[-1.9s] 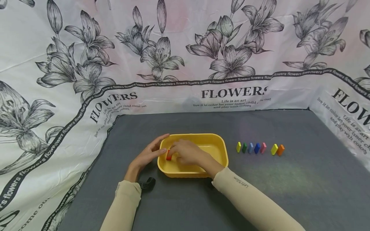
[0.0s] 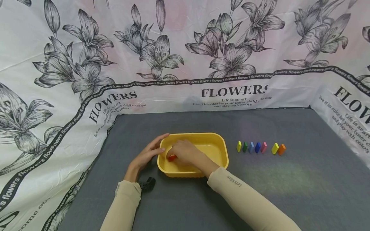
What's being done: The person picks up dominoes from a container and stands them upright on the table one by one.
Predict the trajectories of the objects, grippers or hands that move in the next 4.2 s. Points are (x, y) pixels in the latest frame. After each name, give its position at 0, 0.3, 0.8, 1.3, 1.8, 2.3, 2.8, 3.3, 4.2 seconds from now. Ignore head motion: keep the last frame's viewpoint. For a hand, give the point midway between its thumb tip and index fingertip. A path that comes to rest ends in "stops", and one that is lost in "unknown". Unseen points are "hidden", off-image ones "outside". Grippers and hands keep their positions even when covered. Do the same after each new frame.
red domino: (172, 157) (176, 158) (183, 152) (207, 138) (238, 135) (276, 132) (297, 140) (290, 148) (289, 149)
right hand: (174, 159) (177, 158) (186, 152) (209, 138) (241, 134) (279, 132) (298, 140) (291, 147) (289, 148)

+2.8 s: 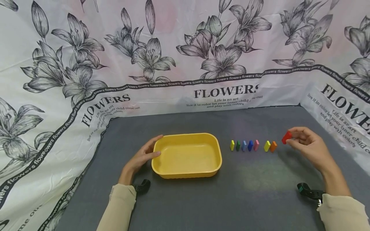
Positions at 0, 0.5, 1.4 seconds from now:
red domino: (287, 137) (281, 145) (280, 146)
right hand: (288, 138) (282, 144) (280, 145)

